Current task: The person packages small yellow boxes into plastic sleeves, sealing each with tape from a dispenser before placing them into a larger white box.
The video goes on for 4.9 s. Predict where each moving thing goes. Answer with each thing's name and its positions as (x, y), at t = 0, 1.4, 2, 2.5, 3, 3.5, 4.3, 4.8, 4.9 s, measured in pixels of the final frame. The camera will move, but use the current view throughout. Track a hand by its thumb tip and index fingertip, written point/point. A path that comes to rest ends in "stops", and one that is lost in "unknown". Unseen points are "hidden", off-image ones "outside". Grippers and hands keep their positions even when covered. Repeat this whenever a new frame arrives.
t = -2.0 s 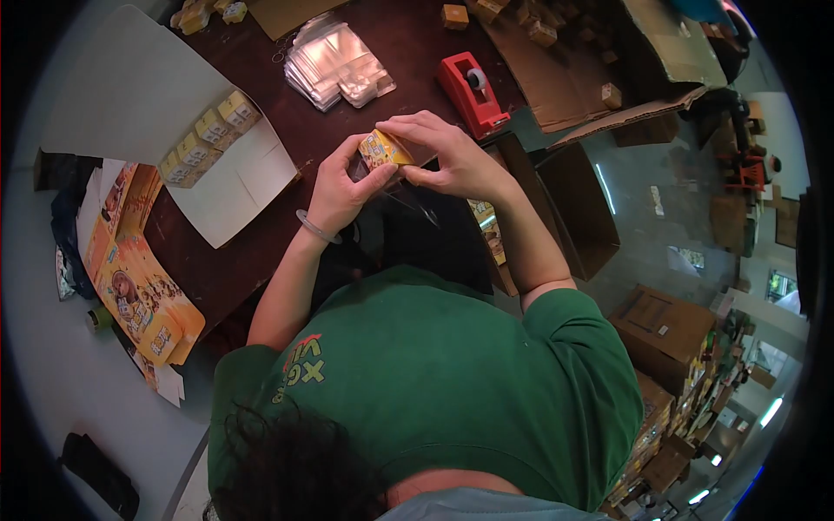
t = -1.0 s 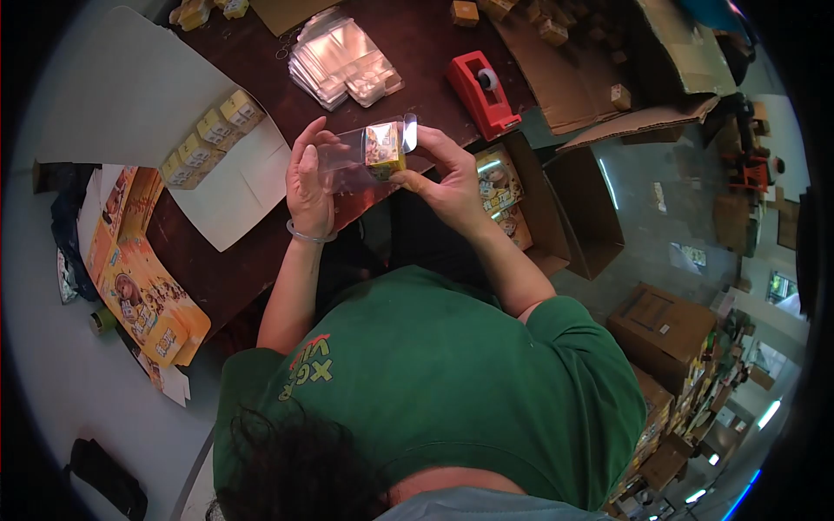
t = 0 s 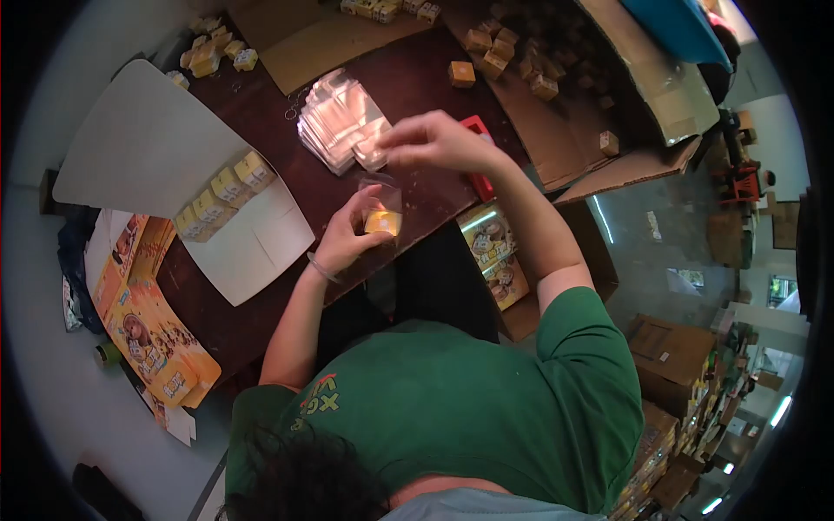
small yellow box: (382, 224) (367, 236) (368, 238) hidden hidden hidden hidden hidden hidden
clear plastic sleeve: (379, 208) (368, 233) (370, 234) (368, 240) (366, 242) (366, 243) (365, 256) (383, 233) (389, 230)
small yellow box: hidden (413, 183) (419, 180) (369, 237) (366, 241) (366, 242) (364, 256) (386, 238) (391, 234)
left hand: (386, 236)/(380, 198) (380, 252)/(361, 225) (381, 251)/(361, 224) (381, 255)/(364, 225) (364, 241)/(366, 212) (365, 232)/(367, 216) (381, 266)/(373, 228) (391, 251)/(376, 219) (380, 232)/(368, 201)
right hand: (397, 155)/(384, 147) (412, 195)/(405, 177) (409, 192)/(409, 156) (382, 224)/(371, 206) (374, 223)/(367, 220) (366, 249)/(357, 229) (358, 245)/(356, 232) (374, 242)/(373, 212) (385, 244)/(373, 218)

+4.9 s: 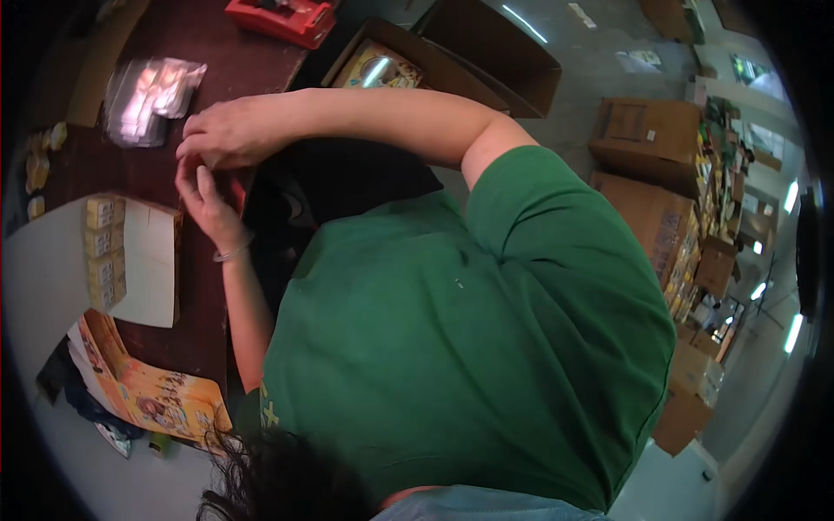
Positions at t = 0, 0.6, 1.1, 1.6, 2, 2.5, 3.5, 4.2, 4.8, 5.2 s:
small yellow box: hidden hidden hidden hidden hidden (241, 67) (274, 47) (141, 195) hidden hidden
clear plastic sleeve: (219, 156) (231, 127) (284, 59) (240, 83) (234, 84) (243, 75) (272, 56) (164, 165) (127, 293) (127, 293)
small yellow box: (224, 159) (228, 127) (283, 56) (237, 81) (233, 81) hidden hidden (168, 150) (125, 294) (125, 294)
left hand: (211, 164)/(190, 146) (248, 111)/(234, 85) (307, 45)/(294, 22) (253, 66)/(242, 42) (232, 69)/(232, 54) (203, 76)/(206, 55) (276, 38)/(279, 23) (169, 220)/(154, 218) (158, 268)/(146, 266) (125, 213)/(118, 208)
right hand: (213, 174)/(184, 161) (309, 12)/(313, 5) (323, 18)/(323, 19) (323, 57)/(317, 59) (248, 80)/(248, 63) (251, 90)/(234, 42) (300, 50)/(292, 45) (165, 179)/(140, 141) (126, 144)/(116, 131) (155, 71)/(171, 53)

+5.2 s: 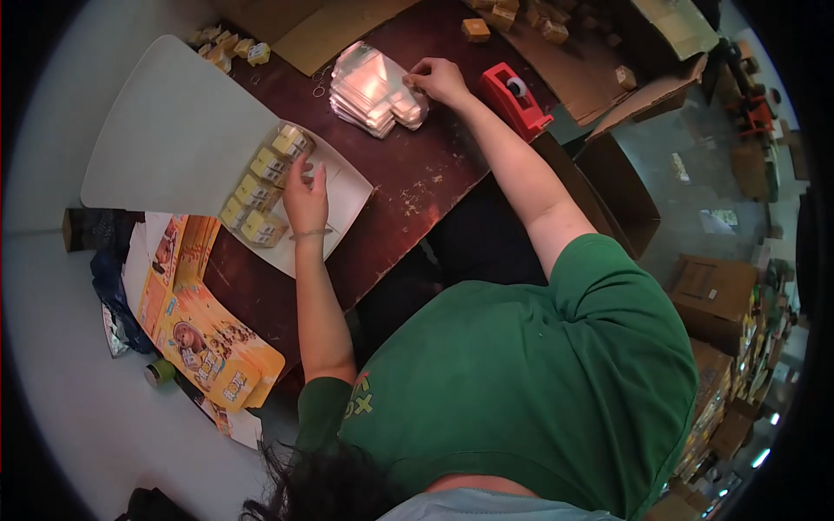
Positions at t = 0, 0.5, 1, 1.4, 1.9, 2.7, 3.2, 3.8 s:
clear plastic sleeve: (397, 89) (396, 63) (430, 209) (443, 212) (452, 166) (438, 183) (434, 177) (442, 189)
left hand: (320, 165)/(309, 156) (371, 154)/(359, 140) (424, 237)/(428, 187) (450, 216)/(435, 178) (471, 191)/(430, 133) (440, 162)/(438, 143) (442, 177)/(429, 152) (467, 217)/(438, 159)
right hand: (403, 77)/(415, 72) (399, 65)/(398, 72) (418, 197)/(417, 186) (450, 201)/(441, 188) (458, 146)/(443, 145) (441, 154)/(432, 157) (442, 161)/(429, 159) (439, 188)/(431, 179)

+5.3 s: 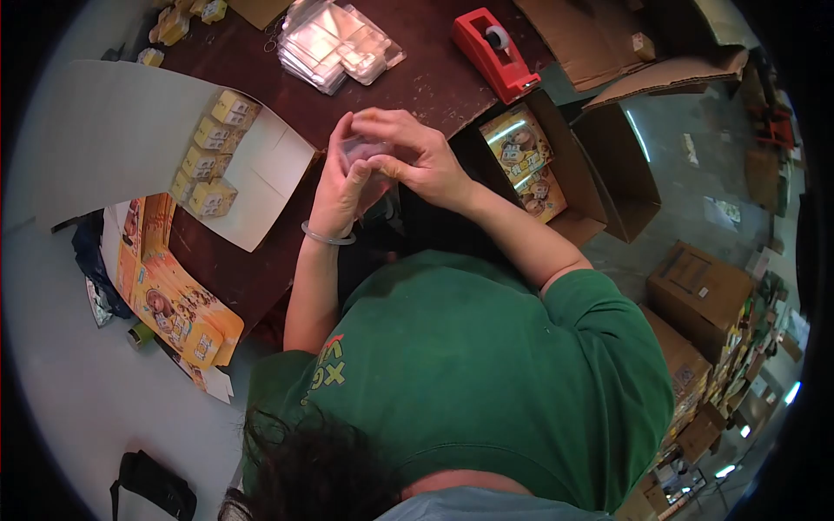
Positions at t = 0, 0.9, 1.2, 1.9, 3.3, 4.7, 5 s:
clear plastic sleeve: (367, 163) (361, 128) (385, 114) (358, 122) (354, 148) (371, 111) (369, 117)
small yellow box: outside outside outside (425, 38) (321, 159) (371, 116) (368, 119)
small yellow box: hidden hidden hidden hidden hidden outside (407, 86)
left hand: (360, 162)/(351, 117) (336, 110)/(346, 95) (327, 106)/(354, 104) (294, 106)/(337, 94) (282, 160)/(297, 124) (380, 132)/(353, 104) (379, 137)/(356, 108)
right hand: (375, 155)/(366, 116) (366, 93)/(321, 45) outside (441, 67)/(423, 20) (376, 177)/(354, 166) outside (406, 111)/(409, 72)

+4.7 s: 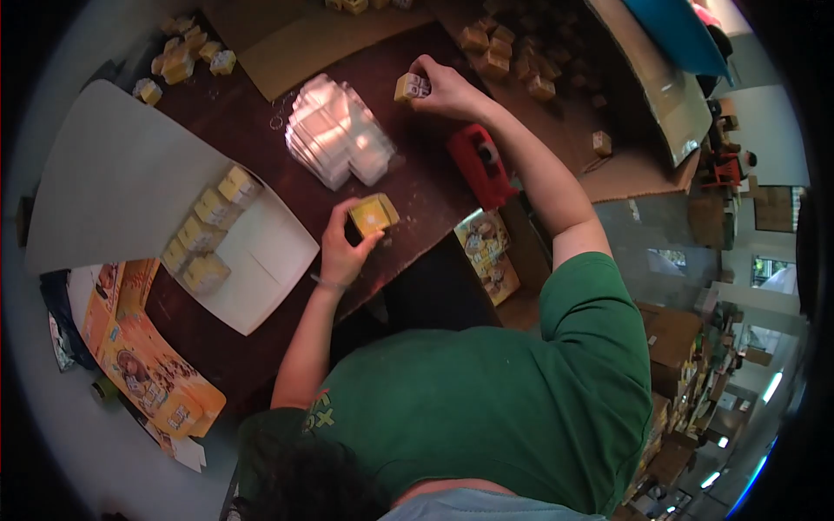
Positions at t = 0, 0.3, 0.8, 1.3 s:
clear plastic sleeve: (374, 214) (373, 220) (372, 227) (371, 232)
small yellow box: (371, 216) (372, 227) (376, 238) hidden
small yellow box: (412, 89) (411, 196) (378, 216) (371, 229)
left hand: (380, 234)/(358, 204) (380, 239)/(362, 210) (381, 245)/(364, 215) (352, 235)/(361, 204)
right hand: (412, 104)/(415, 77) (405, 217)/(416, 184) (386, 230)/(370, 194) (372, 216)/(366, 207)

